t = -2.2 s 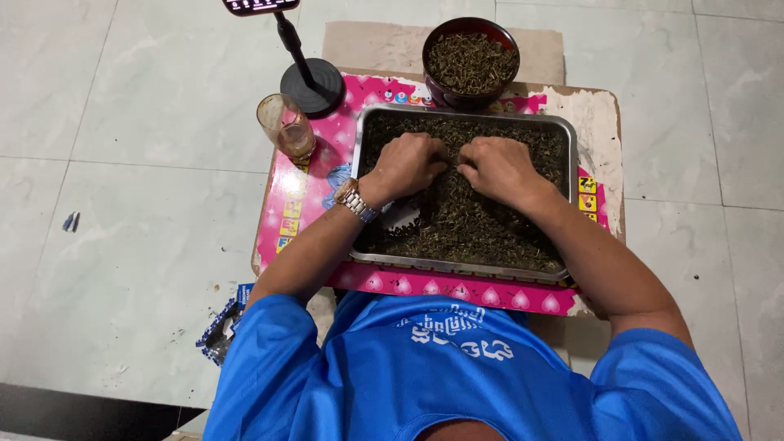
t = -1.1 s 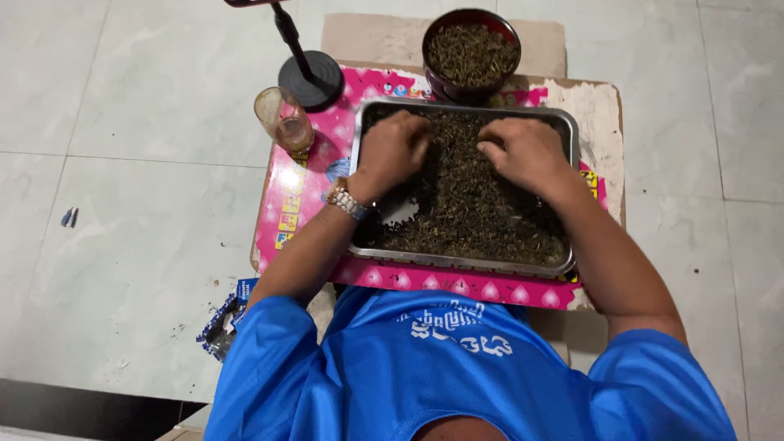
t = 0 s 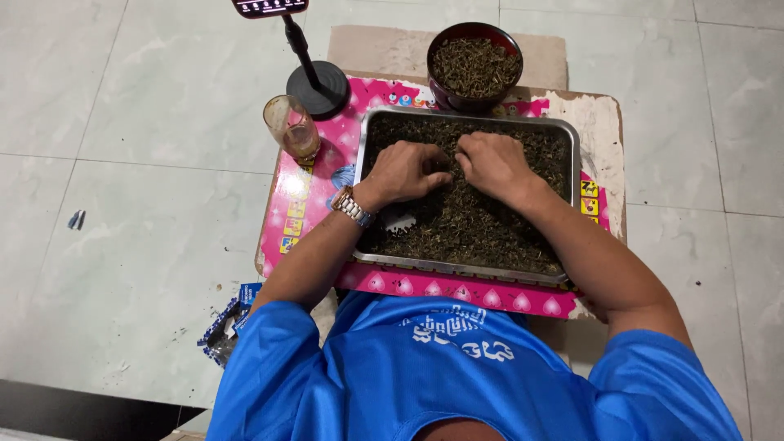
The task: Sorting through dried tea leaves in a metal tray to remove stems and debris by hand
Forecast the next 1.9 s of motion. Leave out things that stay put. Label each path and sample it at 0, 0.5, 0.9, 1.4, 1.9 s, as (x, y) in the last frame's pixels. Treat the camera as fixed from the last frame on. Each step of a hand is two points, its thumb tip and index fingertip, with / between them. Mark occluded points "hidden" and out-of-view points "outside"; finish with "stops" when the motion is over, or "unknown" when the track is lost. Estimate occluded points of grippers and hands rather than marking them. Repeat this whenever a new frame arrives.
left hand: (447, 177)/(444, 161) (441, 167)/(442, 164) (440, 170)/(439, 167) (431, 164)/(431, 158) (418, 174)/(422, 171)
right hand: (461, 160)/(465, 154) (458, 177)/(456, 171) (469, 157)/(467, 155) (499, 66)/(498, 65) (483, 152)/(481, 149)

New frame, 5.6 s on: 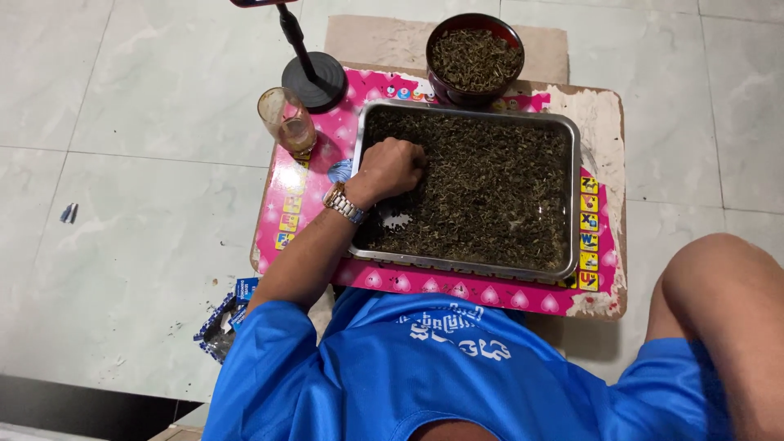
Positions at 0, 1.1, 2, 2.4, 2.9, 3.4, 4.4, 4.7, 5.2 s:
left hand: (417, 172)/(421, 165) (436, 173)/(439, 169) (431, 166)/(432, 162) (434, 187)/(437, 176) (433, 181)/(433, 164) (436, 173)/(436, 163) (434, 165)/(436, 164) (441, 158)/(441, 156) (442, 153)/(441, 154)
right hand: (674, 324)/(716, 358) (602, 283)/(602, 320) (461, 180)/(470, 159) (452, 186)/(454, 179) (464, 180)/(470, 168) (460, 173)/(458, 167) (449, 175)/(450, 164) (442, 166)/(437, 154) (445, 161)/(437, 153)

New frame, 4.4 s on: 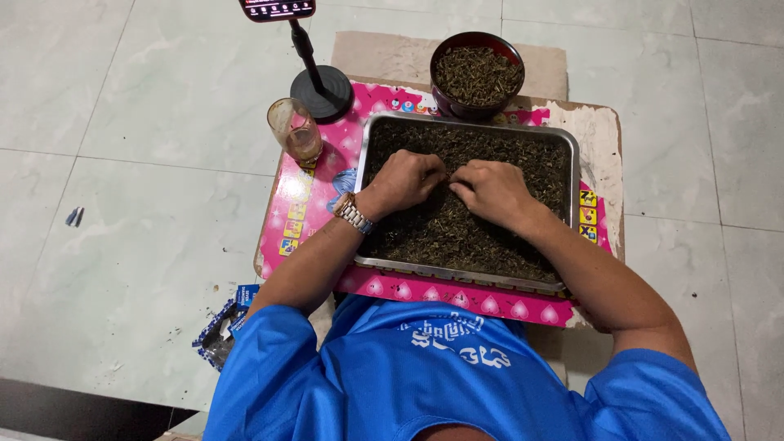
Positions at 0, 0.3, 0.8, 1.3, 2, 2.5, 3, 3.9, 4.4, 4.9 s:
left hand: (439, 176)/(441, 175) (445, 170)/(445, 168) (446, 165)/(445, 165) (442, 158)/(440, 163) (437, 163)/(438, 160) (437, 163)/(438, 161) (436, 166)/(435, 166) (437, 164)/(438, 161) (436, 163)/(438, 161) (445, 166)/(446, 163)
right hand: (453, 186)/(453, 176) (446, 178)/(442, 166) (449, 172)/(441, 165) (489, 88)/(484, 91) (504, 153)/(501, 150) (492, 163)/(495, 162) (499, 130)/(501, 133) (489, 160)/(487, 156) (490, 161)/(493, 158) (451, 172)/(455, 169)

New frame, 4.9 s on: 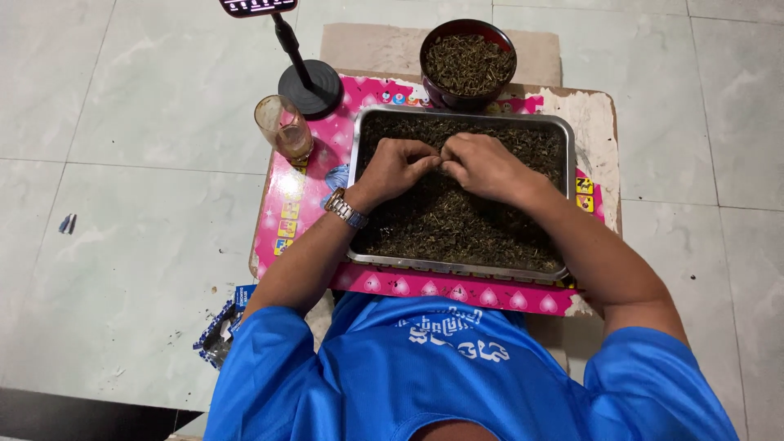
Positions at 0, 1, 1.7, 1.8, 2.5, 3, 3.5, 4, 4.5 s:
left hand: (439, 158)/(440, 155) (431, 152)/(432, 152) (430, 156)/(429, 160) (431, 159)/(430, 161) (430, 191)/(430, 174) (431, 180)/(433, 175) (432, 181)/(435, 175) (430, 181)/(434, 174) (425, 176)/(426, 174)
right hand: (446, 164)/(449, 161) (446, 168)/(445, 164) (483, 41)/(478, 39) (484, 73)/(481, 67) (464, 180)/(467, 175) (463, 167)/(463, 165) (467, 160)/(463, 156) (497, 41)/(490, 32) (469, 155)/(468, 150)

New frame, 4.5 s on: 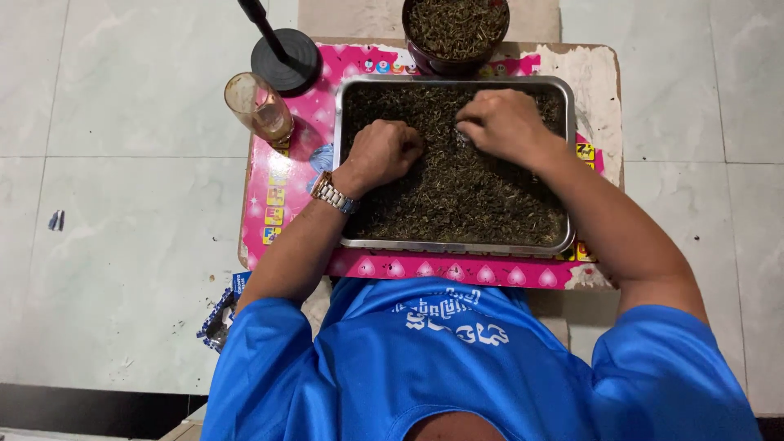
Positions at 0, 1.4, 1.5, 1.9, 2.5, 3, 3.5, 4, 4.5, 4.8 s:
left hand: (415, 151)/(417, 149) (410, 150)/(415, 142) (410, 149)/(415, 142) (412, 147)/(416, 141) (416, 156)/(414, 147) (420, 140)/(419, 137) (422, 145)/(423, 140) (422, 139)/(426, 135) (421, 137)/(425, 130) (420, 136)/(425, 127)
right hand: (461, 126)/(460, 120) (433, 120)/(435, 119) (433, 113)/(435, 113) (456, 20)/outside (440, 153)/(439, 135) (438, 135)/(435, 124) (429, 137)/(427, 134) (436, 133)/(436, 133) (431, 131)/(432, 132) (445, 102)/(444, 105)

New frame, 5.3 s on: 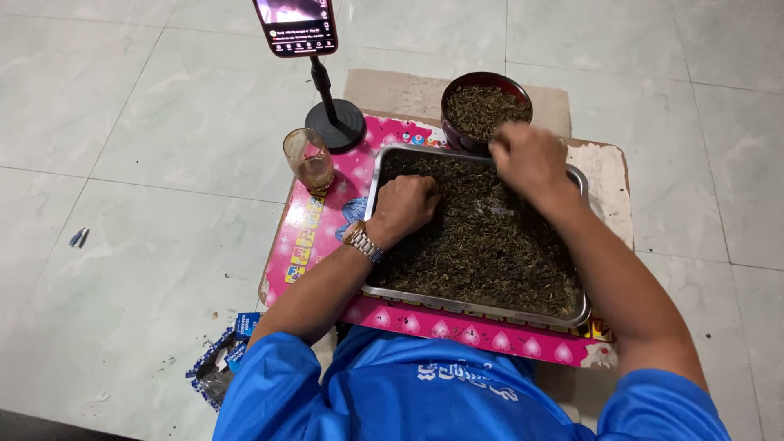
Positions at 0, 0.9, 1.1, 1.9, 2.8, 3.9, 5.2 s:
small dried tea stem: hidden hidden hidden (473, 198) (458, 206) hidden hidden
left hand: (432, 198)/(432, 198) (447, 186)/(449, 181) (441, 180)/(440, 182) (439, 188)/(440, 186) (457, 210)/(458, 204) (444, 175)/(441, 174) (408, 186)/(417, 185)
right hand: (495, 153)/(499, 140) (485, 179)/(481, 174) (487, 184)/(482, 179) (477, 197)/(474, 194) (460, 205)/(459, 202) (461, 213)/(464, 209) (481, 158)/(477, 151)

